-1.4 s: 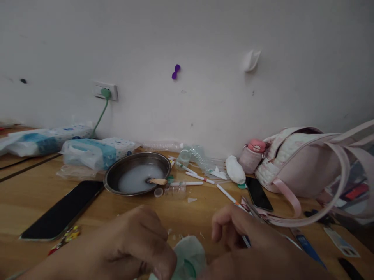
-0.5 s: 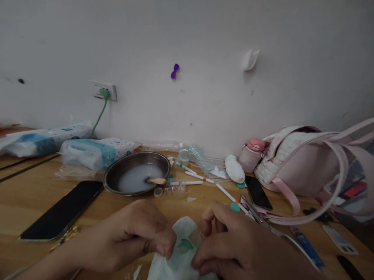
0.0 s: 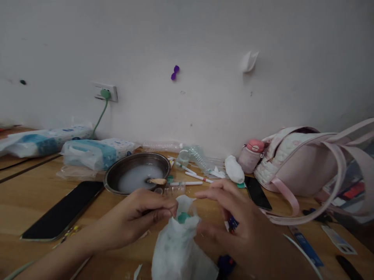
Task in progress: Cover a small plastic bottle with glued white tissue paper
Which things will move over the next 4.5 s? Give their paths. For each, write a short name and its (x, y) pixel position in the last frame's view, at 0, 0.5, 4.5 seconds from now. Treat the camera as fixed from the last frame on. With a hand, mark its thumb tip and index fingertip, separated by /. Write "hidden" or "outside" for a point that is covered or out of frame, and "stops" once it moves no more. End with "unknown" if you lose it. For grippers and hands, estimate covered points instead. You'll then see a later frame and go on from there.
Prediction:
small plastic bottle covered in white tissue: (174, 245) (173, 247) (178, 236)
white tissue sheet: (203, 266) (203, 266) (213, 240)
right hand: (198, 223)/(192, 198) (184, 239)/(185, 195) (216, 233)/(211, 220)

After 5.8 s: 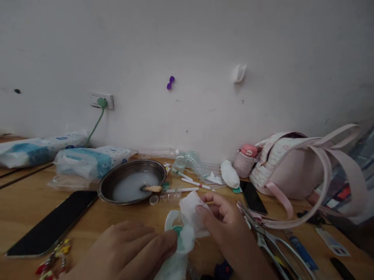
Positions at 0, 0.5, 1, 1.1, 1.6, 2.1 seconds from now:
white tissue sheet: (194, 212) (185, 215) (213, 220) (206, 240) (202, 256) (211, 242)
right hand: (197, 209)/(195, 209) (192, 223)/(187, 221) (214, 202)/(213, 203) (210, 213)/(210, 216) (206, 221)/(208, 214) outside/(178, 214)

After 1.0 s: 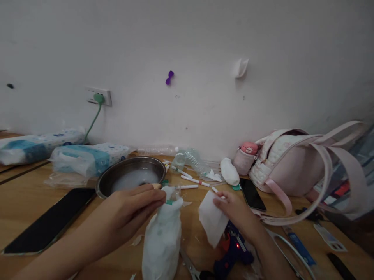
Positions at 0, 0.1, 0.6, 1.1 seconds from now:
white tissue sheet: (213, 218) (205, 237) (201, 253) (210, 240)
left hand: (159, 202)/(166, 207) (158, 201)/(165, 207) (157, 204)/(161, 215) (147, 195)/(154, 201)
right hand: (213, 200)/(213, 201) (209, 211)/(210, 214) (206, 218)/(207, 211) outside/(178, 211)

